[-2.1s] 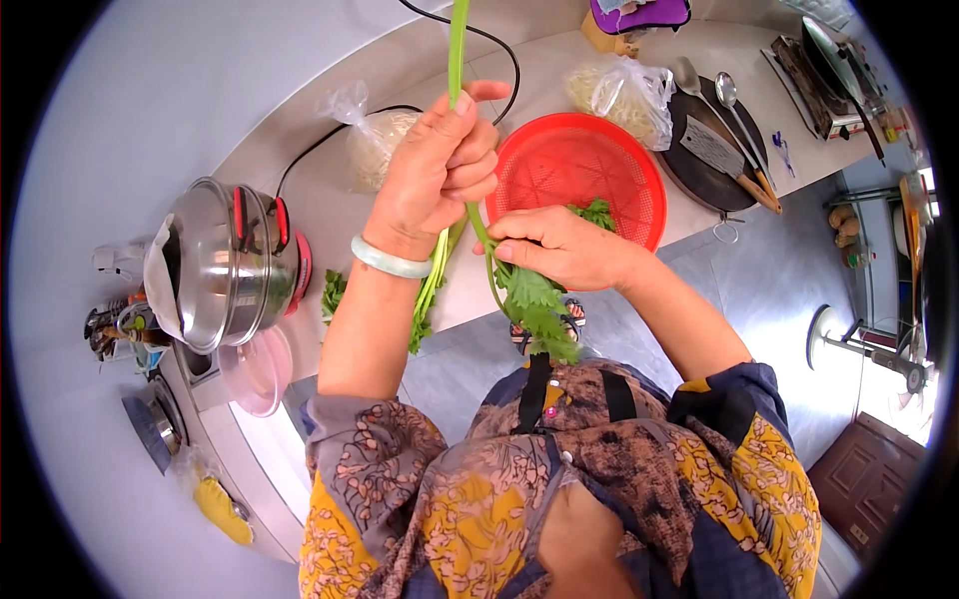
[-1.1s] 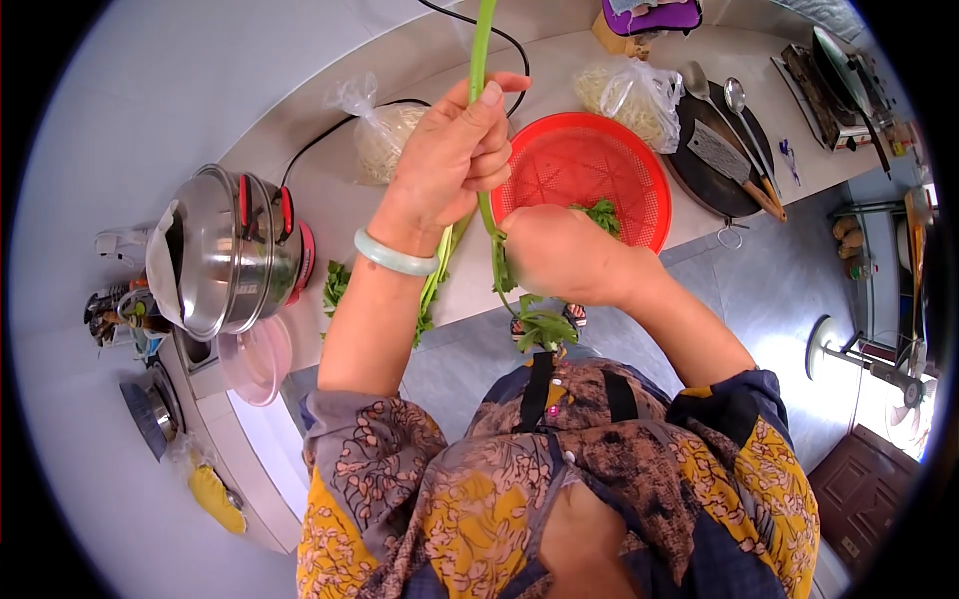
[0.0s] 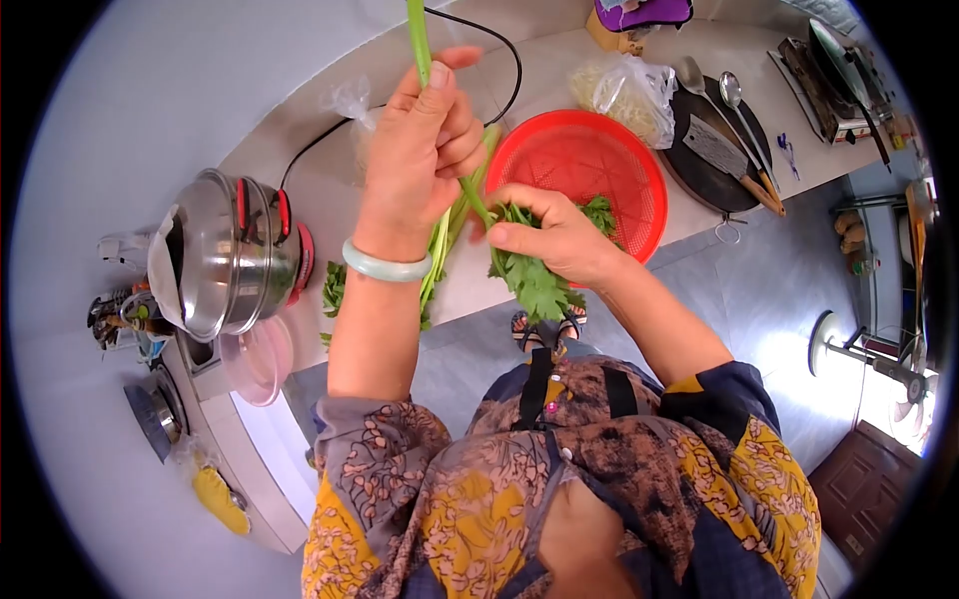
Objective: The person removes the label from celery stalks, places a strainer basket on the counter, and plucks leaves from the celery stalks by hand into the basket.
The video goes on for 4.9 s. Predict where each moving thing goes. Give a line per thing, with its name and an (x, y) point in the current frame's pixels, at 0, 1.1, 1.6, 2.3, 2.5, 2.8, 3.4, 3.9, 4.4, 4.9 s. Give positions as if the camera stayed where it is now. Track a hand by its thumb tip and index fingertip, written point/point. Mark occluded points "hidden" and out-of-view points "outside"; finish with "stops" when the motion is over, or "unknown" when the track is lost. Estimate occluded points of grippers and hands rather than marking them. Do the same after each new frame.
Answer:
long green celery stalk: (445, 132) (433, 124) (405, 143) (334, 148) (261, 175) (269, 191) (438, 187) (445, 236) (438, 250) (438, 250)
celery bunch with pale heart: (441, 243) (441, 243) (441, 243) (441, 243) (441, 243) (441, 243) (441, 243) (441, 243) (441, 243) (387, 182)
handful of celery leaves: (535, 282) (531, 277) (529, 281) (539, 253) (570, 247) (587, 230) (567, 214) stops
left hand: (436, 63)/(476, 59) (420, 72)/(460, 61) (355, 71)/(397, 56) (251, 116)/(289, 74) (168, 156)/(201, 102) (285, 169)/(308, 148) (452, 245)/(450, 232) (458, 263)/(453, 250) (447, 246)/(434, 227) (434, 228)/(424, 223)
right hand: (492, 224)/(480, 218) (509, 234)/(497, 242) (509, 258)/(507, 262) (526, 227)/(524, 237) (562, 216)/(560, 226) (596, 213)/(601, 199) (522, 247)/(521, 229) (578, 282)/(579, 270) (581, 285)/(583, 271) (591, 296)/(592, 285)

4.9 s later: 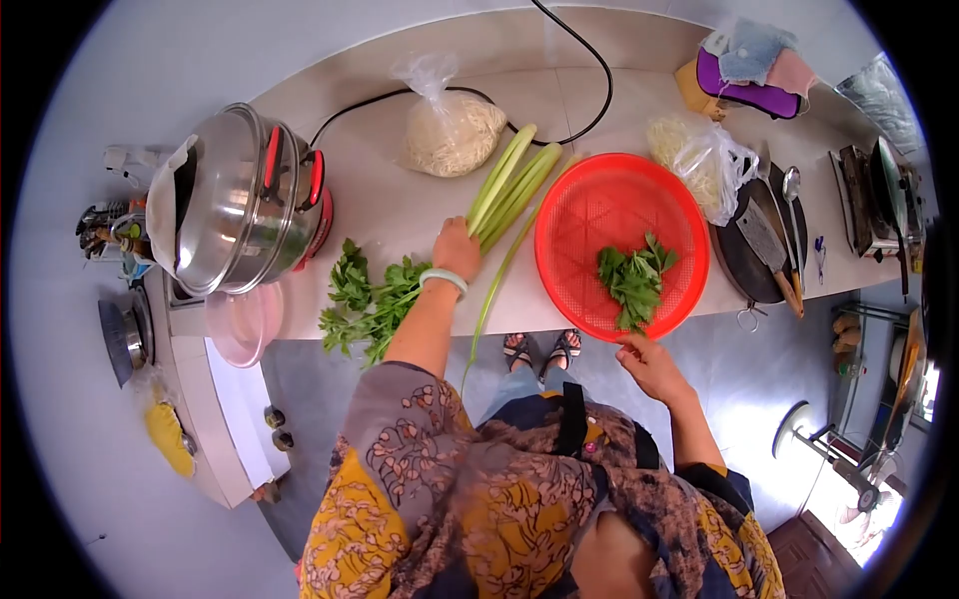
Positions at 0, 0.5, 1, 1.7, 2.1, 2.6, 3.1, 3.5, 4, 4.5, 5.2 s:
celery bunch with pale heart: (482, 202) (445, 219) (457, 249) (387, 222) (366, 224) (413, 237) (404, 241) (300, 251) (424, 273) (444, 283) (338, 242)
leafless celery stalk: hidden hidden (578, 223) (636, 232) (579, 210) hidden hidden hidden hidden hidden hidden
pair of celery stalks: hidden hidden hidden hidden hidden hidden (483, 255) (509, 276) (502, 282) (502, 279) (501, 306)
left hand: (475, 237)/(464, 227) (436, 232)/(446, 234) (464, 264)/(468, 266) (363, 258)/(356, 258) (349, 264)/(358, 266) (408, 284)/(417, 275) (378, 283)/(375, 279) (290, 280)/(297, 276) (406, 280)/(427, 315) (455, 290)/(461, 285) (357, 235)/(354, 226)
right hand: (620, 356)/(621, 343) (589, 320)/(586, 311) (577, 206)/(566, 205) (634, 232)/(639, 224) (584, 174)/(584, 178) (498, 147)/(495, 143) (519, 178)/(521, 179) (533, 204)/(533, 209) (516, 183)/(507, 168) (513, 189)/(516, 193) (487, 262)/(490, 266)

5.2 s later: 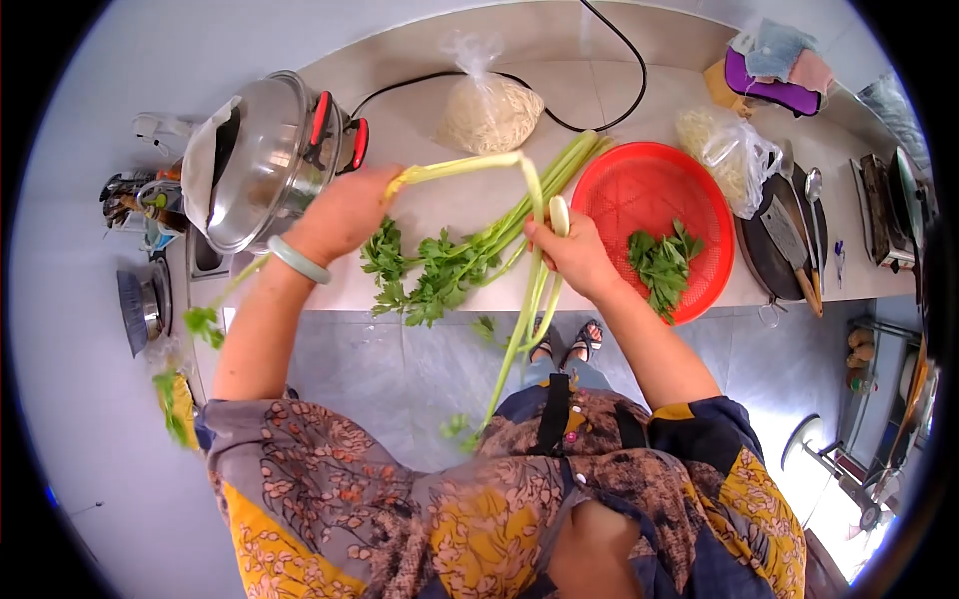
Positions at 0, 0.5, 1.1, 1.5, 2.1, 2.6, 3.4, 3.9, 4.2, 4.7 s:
celery bunch with pale heart: (393, 184) (321, 179) (471, 190) (511, 180) (520, 210) (576, 198) stops
pair of celery stalks: (539, 270) (526, 248) (551, 235) (569, 200) (600, 209) (529, 173) (362, 58) (436, 56) (466, 53) (423, 78)
left hand: (405, 190)/(400, 183) (324, 181)/(329, 186) (491, 149)/(503, 164) (539, 179)/(539, 177) (530, 205)/(525, 181) (521, 237)/(500, 241) (431, 63)/(434, 91) (532, 93)/(525, 73) (503, 98)/(515, 83) (461, 118)/(476, 109)
right hand: (529, 226)/(530, 231) (524, 213)/(526, 226) (578, 143)/(564, 163) (606, 99)/(594, 115) (665, 125)/(654, 134) (594, 19)/(585, 29) (543, 249)/(521, 203) (578, 235)/(549, 224) (567, 229)/(537, 235) (558, 295)/(529, 287)

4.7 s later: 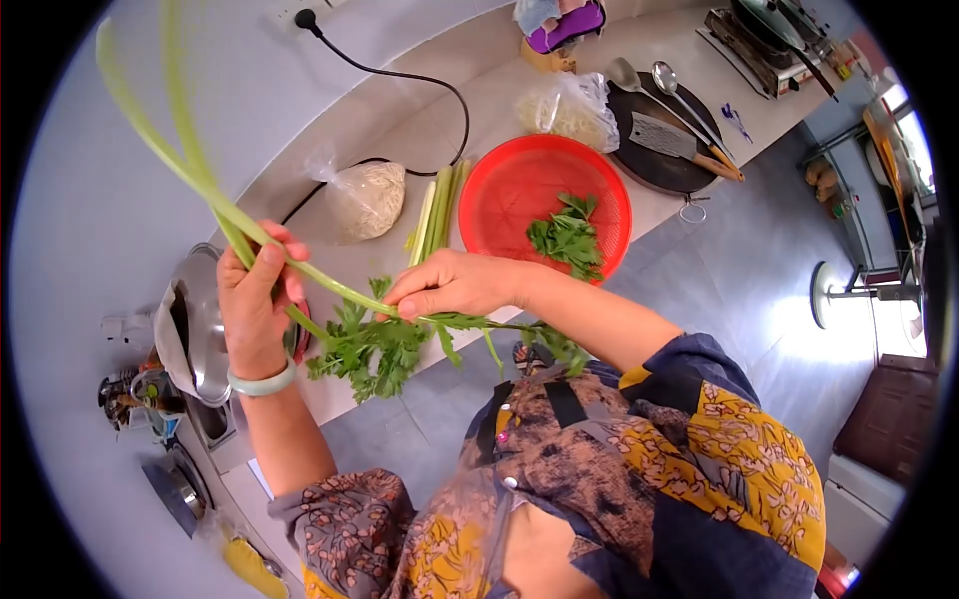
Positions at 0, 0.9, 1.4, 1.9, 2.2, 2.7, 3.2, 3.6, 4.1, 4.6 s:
pair of celery stalks: (240, 232) (254, 226) (244, 216) (235, 218) (235, 204) (265, 194) (273, 192) (191, 238) (228, 213) (255, 219)
left hand: (269, 242)/(279, 230) (271, 227)/(282, 214) (248, 211)/(261, 194) (221, 191)/(233, 177) (230, 181)/(241, 169) (265, 169)/(272, 162) (272, 175)/(281, 170) (163, 219)/(171, 192) (216, 188)/(226, 169) (246, 195)/(255, 180)
right hand: (400, 313)/(389, 320) (398, 300)/(400, 301) (431, 287)/(435, 304) (489, 303)/(489, 317) (498, 296)/(497, 311) (520, 230)/(518, 246) (531, 189)/(525, 198) (559, 194)/(564, 187) (400, 274)/(377, 241) (415, 288)/(407, 273)

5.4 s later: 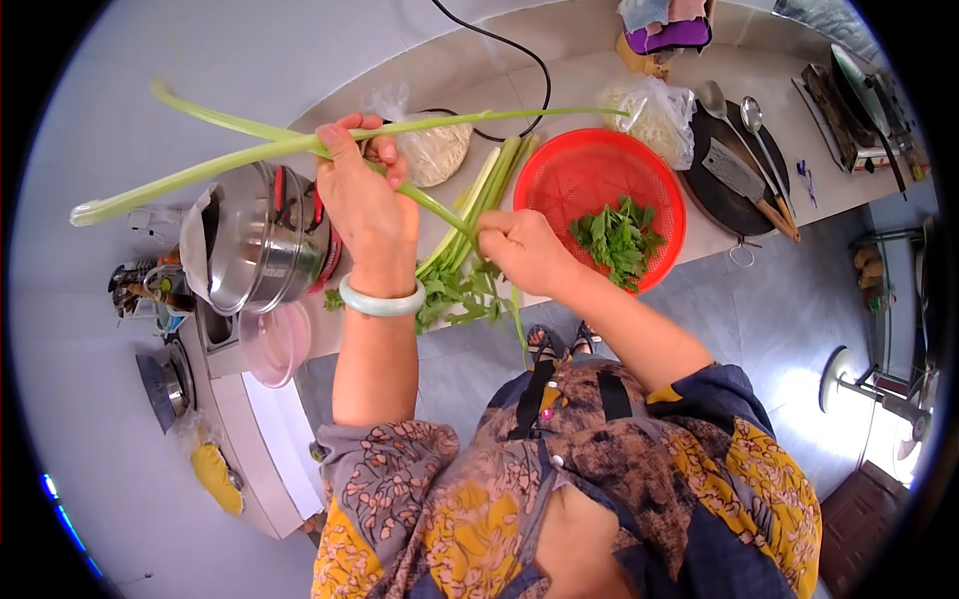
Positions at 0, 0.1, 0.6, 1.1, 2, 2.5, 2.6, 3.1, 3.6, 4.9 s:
pair of celery stalks: (342, 145) (338, 142) (299, 135) (292, 140) (305, 113) (307, 108) (308, 107) (299, 107) (309, 131) (344, 202)
left hand: (317, 127)/(357, 123) (324, 124)/(362, 121) (273, 116)/(313, 105) (263, 125)/(298, 116) (285, 90)/(315, 91) (287, 86)/(319, 86) (286, 89)/(320, 86) (283, 85)/(307, 87) (286, 107)/(324, 102) (359, 200)/(367, 219)
right hand: (486, 240)/(490, 253) (487, 238)/(489, 252) (538, 232)/(536, 239) (489, 272)/(492, 269) (486, 278)/(480, 271) (483, 266)/(492, 260) (487, 265)/(489, 258) (491, 269)/(480, 266) (511, 241)/(507, 256) (631, 208)/(642, 193)

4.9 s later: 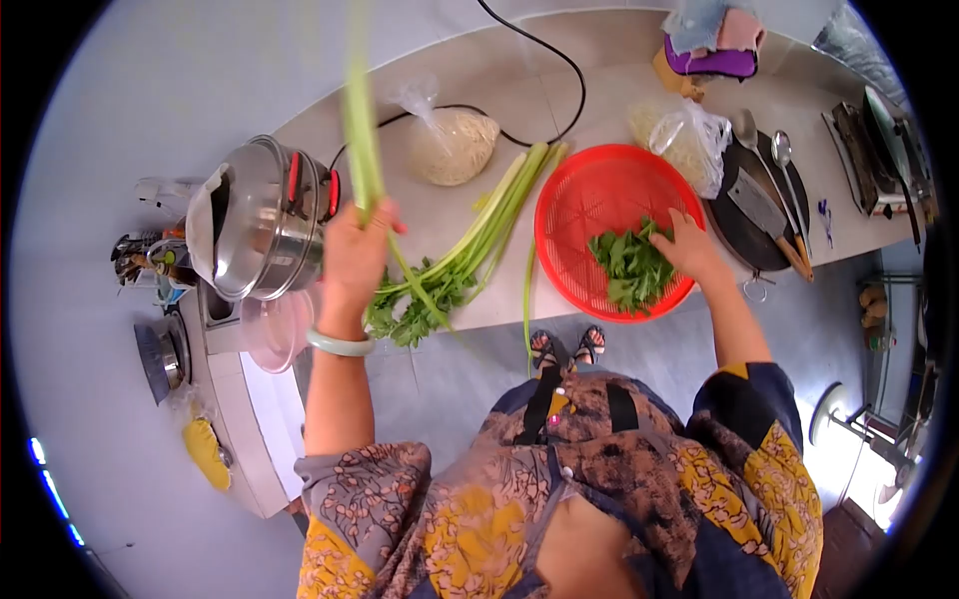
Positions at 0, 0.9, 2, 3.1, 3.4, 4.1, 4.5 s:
celery bunch with pale heart: (479, 222) (479, 222) (447, 229) (345, 155) (375, 168) (405, 169) (398, 167)
pair of celery stalks: (369, 202) (479, 223) (470, 215) stops
left hand: (386, 203)/(392, 223) (508, 258)/(495, 261) (447, 239)/(443, 237) (324, 82)/(353, 76) (359, 95)/(391, 94) (388, 99)/(412, 101) (380, 97)/(406, 96)
right hand: (657, 233)/(668, 218) (668, 305)/(673, 292) (656, 310)/(660, 299) (474, 279)/(474, 236) (441, 286)/(436, 261) (468, 257)/(455, 266) (464, 260)/(445, 268)

